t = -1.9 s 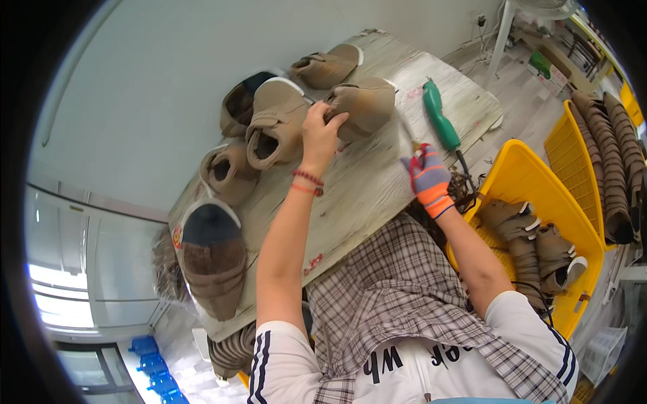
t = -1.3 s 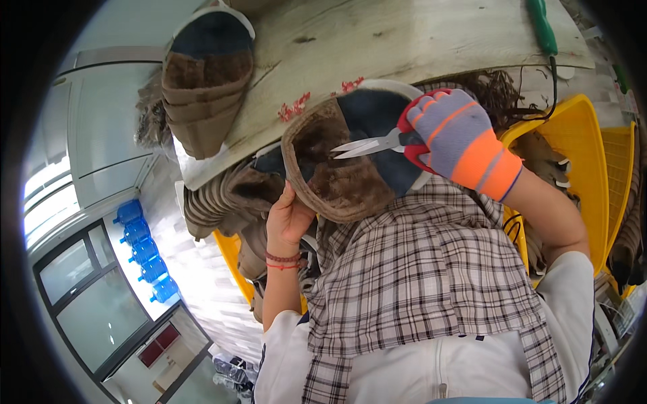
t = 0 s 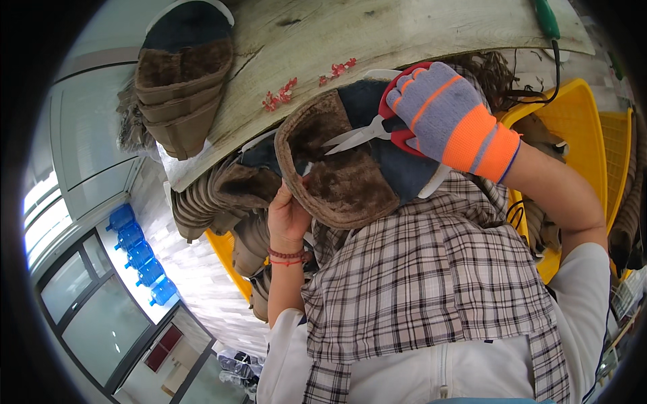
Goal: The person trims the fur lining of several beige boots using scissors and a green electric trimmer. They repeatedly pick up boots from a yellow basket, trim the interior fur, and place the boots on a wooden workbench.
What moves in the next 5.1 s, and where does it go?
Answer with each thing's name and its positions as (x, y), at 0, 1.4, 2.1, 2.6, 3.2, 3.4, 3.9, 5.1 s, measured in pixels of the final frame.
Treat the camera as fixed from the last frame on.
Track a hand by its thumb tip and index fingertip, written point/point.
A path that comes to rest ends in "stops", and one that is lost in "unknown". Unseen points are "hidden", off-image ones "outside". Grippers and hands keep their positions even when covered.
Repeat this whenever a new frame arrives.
red-handled scissors: (378, 128) (378, 116) (376, 112) (471, 12) outside outside (469, 1) outside
beige fur-lined boot upper: (351, 154) (365, 160) (365, 159) (176, 135) hidden hidden outside outside
left hand: (286, 184)/(292, 175) (282, 165)/(296, 146) (282, 160)/(297, 145) (121, 232)/(107, 153) unknown
right hand: (405, 128)/(402, 106) (401, 114)/(402, 93) (401, 109)/(401, 94) (470, 26)/(483, 13) (475, 8)/(486, 3) (473, 11)/(485, 6) (480, 18)/(492, 10) (475, 5)/outside

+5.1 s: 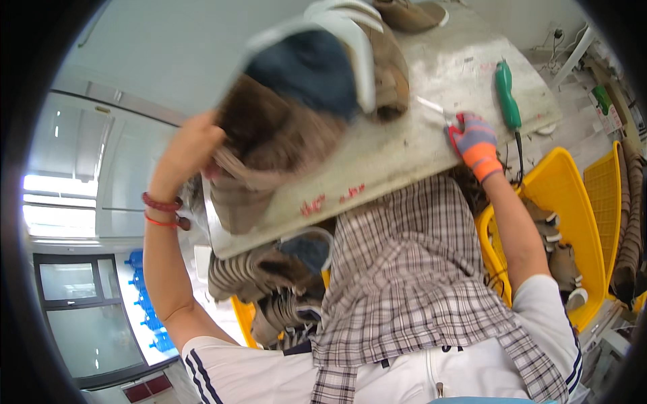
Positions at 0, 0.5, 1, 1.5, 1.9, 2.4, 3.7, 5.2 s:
red-handled scissors: (447, 115) (408, 208) (391, 230) (369, 227) (366, 230) (367, 231) (368, 230) (366, 267)
beige fur-lined boot upper: (288, 106) (357, 257) (357, 254) (362, 256) (362, 257) (363, 258) (363, 258) (354, 263)
left hand: (219, 133)/(227, 133) (304, 236)/(313, 235) (302, 261)/(307, 246) (316, 242)/(323, 234) (318, 244)/(326, 236) (317, 245)/(327, 236) (320, 245)/(328, 234) (330, 294)/(329, 281)
right hand: (453, 127)/(461, 117) (417, 212)/(421, 196) (406, 234)/(405, 220) (384, 228)/(386, 213) (383, 229)/(383, 213) (383, 225)/(384, 215) (385, 222)/(384, 215) (385, 259)/(384, 254)

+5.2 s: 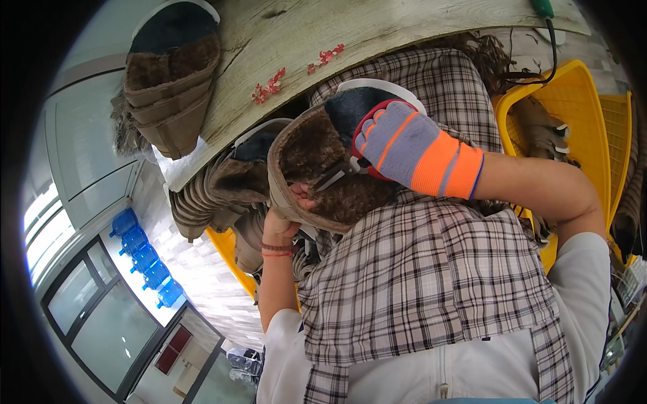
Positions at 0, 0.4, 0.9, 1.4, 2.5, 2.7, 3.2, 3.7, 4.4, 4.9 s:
red-handled scissors: (354, 165) (351, 162) (367, 156) (368, 167) (462, 40) (459, 11) outside outside outside outside
beige fur-lined boot upper: (336, 160) (335, 159) (338, 158) (339, 157) (205, 129) hidden hidden hidden hidden hidden
left hand: (309, 204)/(306, 187) (296, 198)/(302, 188) (294, 196)/(299, 184) (294, 195)/(300, 184) (165, 173)/(170, 131) unknown
right hand: (380, 151)/(378, 144) (374, 150)/(372, 144) (390, 155)/(389, 136) (391, 163)/(397, 147) (471, 56)/(480, 43) (469, 23)/(478, 11) outside outside outside outside

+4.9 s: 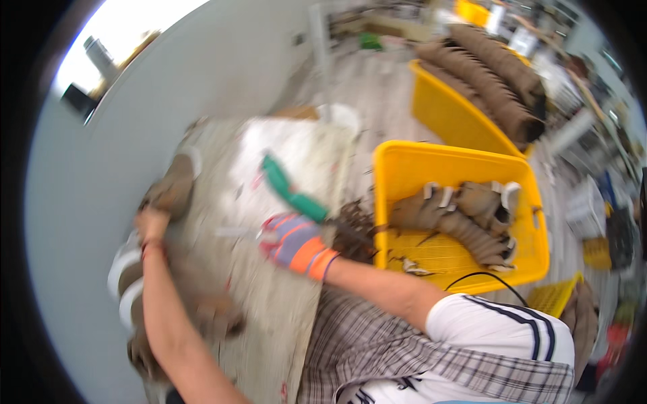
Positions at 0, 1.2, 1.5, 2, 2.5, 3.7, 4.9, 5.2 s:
red-handled scissors: (258, 233) (267, 214) (272, 214) (290, 281) (343, 375) (320, 391) (332, 389) (332, 389)
beige fur-lined boot upper: (173, 187) (244, 381) (268, 370) (290, 403) (336, 392) (340, 399) (347, 396) (345, 396)
left hand: (166, 206)/(157, 205) outside (277, 390)/(269, 387) outside outside outside outside outside
right hand: (268, 242)/(271, 228) (274, 223)/(279, 209) (276, 222)/(281, 207) (293, 291)/(287, 275) (353, 369)/(342, 365) (328, 382)/(318, 375) (342, 386)/(334, 375) (342, 383)/(333, 376)

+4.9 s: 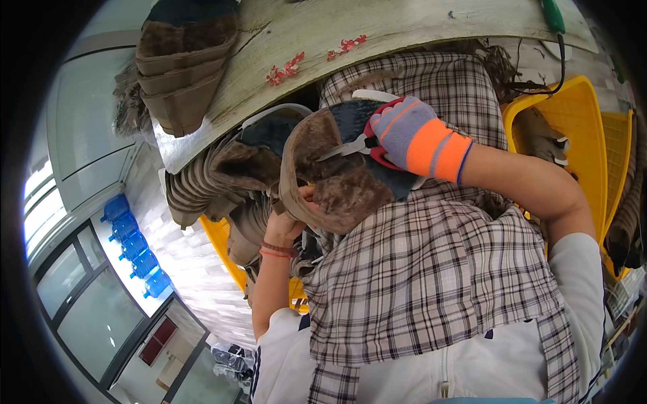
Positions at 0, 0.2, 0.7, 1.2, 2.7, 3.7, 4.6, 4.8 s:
red-handled scissors: (362, 143) (362, 143) (363, 166) (360, 166) (408, 149) (396, 168) (374, 153) (373, 151)
beige fur-lined boot upper: (344, 167) (342, 166) (341, 161) (341, 160) (343, 146) (347, 138) stops
left hand: (306, 199)/(309, 187) (305, 204)/(307, 188) (313, 206)/(308, 186) (306, 202)/(309, 185) (296, 187)/(296, 173) (310, 183)/(301, 162) (307, 181)/(297, 159) (305, 179)/(294, 156)
right hand: (377, 152)/(385, 130) (382, 149)/(382, 130) (383, 163)/(384, 144) (383, 153)/(383, 148) (428, 154)/(425, 134) (415, 173)/(416, 151) (396, 157)/(401, 136) (394, 155)/(399, 135)

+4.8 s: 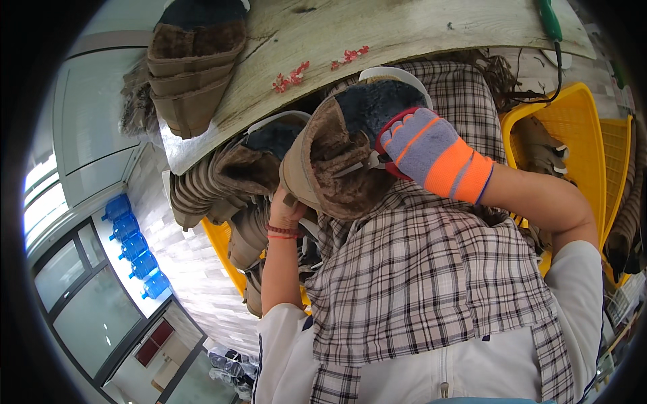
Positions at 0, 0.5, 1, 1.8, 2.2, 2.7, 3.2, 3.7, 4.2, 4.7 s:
red-handled scissors: (374, 160) (483, 32) (502, 2) (531, 4) (531, 4) (531, 4) (531, 4) hidden hidden hidden
beige fur-lined boot upper: (349, 144) (351, 140) (300, 170) (158, 179) (141, 203) (185, 13) hidden hidden (564, 9) outside
larger stack of beige boot uppers: (196, 64) (196, 64) (196, 64) (177, 63) (138, 105) outside hidden hidden hidden (618, 95)
smaller stack of beige boot uppers: hidden outside outside outside outside outside outside outside outside (185, 10)
left hand: (308, 186)/(298, 163) (283, 172)/(293, 157) (275, 235)/(268, 193) (171, 209)/(159, 194) (132, 239)/(131, 210) (143, 46)/(159, 20) (425, 138)/(427, 103) (403, 12)/outside outside (140, 63)/(152, 44)
right hand: (395, 165)/(400, 145) (481, 51)/(492, 40) (496, 13)/(507, 13) (177, 112)/(202, 74) (150, 151)/(144, 107) (370, 11)/outside unknown

